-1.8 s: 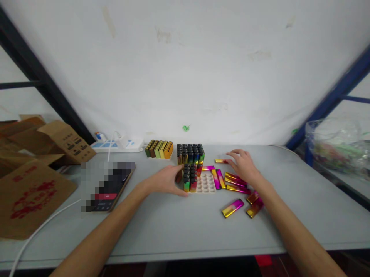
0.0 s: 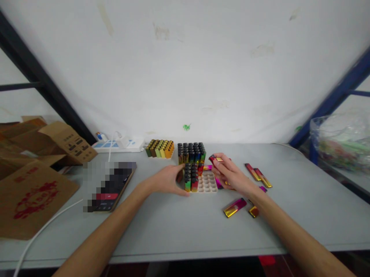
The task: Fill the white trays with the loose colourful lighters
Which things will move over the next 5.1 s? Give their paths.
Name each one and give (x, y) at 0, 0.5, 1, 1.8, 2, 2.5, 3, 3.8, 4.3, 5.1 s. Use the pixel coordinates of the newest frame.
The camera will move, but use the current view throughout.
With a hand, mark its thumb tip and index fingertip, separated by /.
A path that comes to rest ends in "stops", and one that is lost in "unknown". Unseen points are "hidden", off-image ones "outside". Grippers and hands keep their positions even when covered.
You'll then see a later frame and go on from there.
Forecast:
red and gold lighter: (216, 161) (217, 173) (218, 169) (204, 171) stops
red and gold lighter: (223, 160) (223, 160) (223, 160) (223, 160) (223, 160) (222, 159) (217, 157) (221, 168) (220, 172) (205, 211)
right hand: (212, 161)/(210, 163) (212, 159)/(218, 176) (216, 156)/(211, 172) (204, 171)/(204, 171) (202, 174)/(203, 173) (226, 160)/(225, 157) (221, 156)/(221, 156) (216, 158)/(220, 174) (216, 164)/(221, 177) (209, 165)/(208, 171)

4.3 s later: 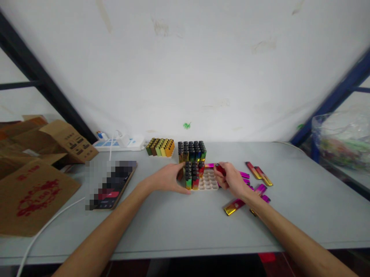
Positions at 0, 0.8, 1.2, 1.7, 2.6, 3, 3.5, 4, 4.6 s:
red and gold lighter: (220, 170) (205, 209) (203, 225) (214, 232) (205, 170) (201, 172) stops
right hand: (217, 163)/(222, 175) (210, 163)/(208, 169) (206, 239)/(200, 225) (215, 236)/(208, 225) (200, 167)/(211, 169) (197, 170)/(206, 172) (202, 170)/(207, 172) (222, 165)/(222, 166) (248, 170)/(252, 171)

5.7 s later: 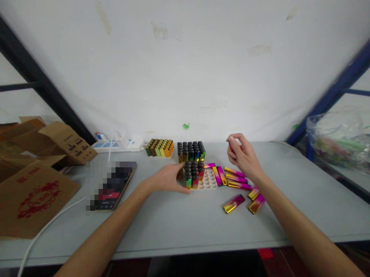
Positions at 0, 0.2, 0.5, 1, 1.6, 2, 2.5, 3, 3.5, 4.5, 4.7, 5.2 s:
red and gold lighter: (232, 145) (227, 153) (219, 163) (219, 164) (206, 172) (203, 173) (203, 173) (202, 175) (202, 175) (202, 175) (202, 175) hidden
red and gold lighter: (244, 169) (244, 169) (244, 169) (244, 169) (244, 169) (244, 169) (244, 169) (241, 163) (232, 153) (218, 166) (217, 167) (203, 178)

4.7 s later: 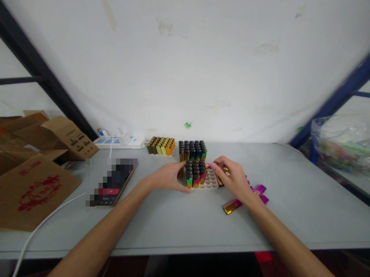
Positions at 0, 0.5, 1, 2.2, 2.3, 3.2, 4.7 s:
red and gold lighter: (220, 166) (204, 177) (200, 181) stops
magenta and gold lighter: (236, 172) (236, 172) (236, 172) (224, 160) (222, 157) (219, 163) (209, 167)
right hand: (211, 164)/(214, 169) (201, 182)/(202, 178) (229, 165)/(231, 167) (219, 154)/(217, 163) (215, 150)/(216, 161) (210, 159)/(220, 169) (206, 166)/(209, 170)

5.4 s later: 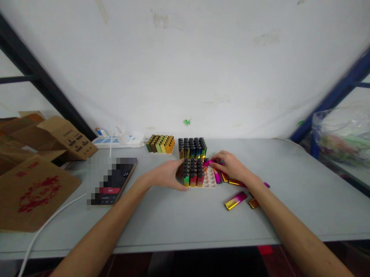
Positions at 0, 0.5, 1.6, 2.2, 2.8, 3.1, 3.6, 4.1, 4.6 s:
magenta and gold lighter: hidden (218, 150) (227, 155) (220, 153) (208, 166) stops
magenta and gold lighter: (217, 175) (217, 175) (217, 175) (217, 175) (217, 175) (217, 175) (217, 175) (222, 172) (227, 158)
right hand: (211, 163)/(211, 162) (220, 150)/(220, 151) (217, 148)/(226, 161) (215, 151)/(215, 157) (206, 164)/(215, 170) (205, 165)/(213, 170) (217, 165)/(218, 165) (219, 183)/(220, 168) (219, 157)/(224, 159)

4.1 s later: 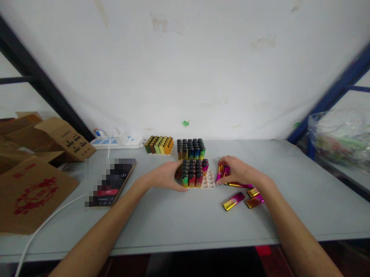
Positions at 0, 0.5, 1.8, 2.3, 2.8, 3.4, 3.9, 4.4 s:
magenta and gold lighter: (220, 173) (224, 159) (229, 155) (221, 155) (210, 166) (207, 168) stops
magenta and gold lighter: (227, 172) (227, 172) (227, 172) (227, 172) (227, 172) (227, 172) (227, 172) (220, 166)
right hand: (217, 184)/(218, 169) (217, 158)/(222, 160) (220, 151)/(229, 162) (212, 155)/(214, 158) (209, 160)/(210, 165) (204, 173)/(209, 175) (220, 168)/(227, 164) (216, 169)/(214, 165)

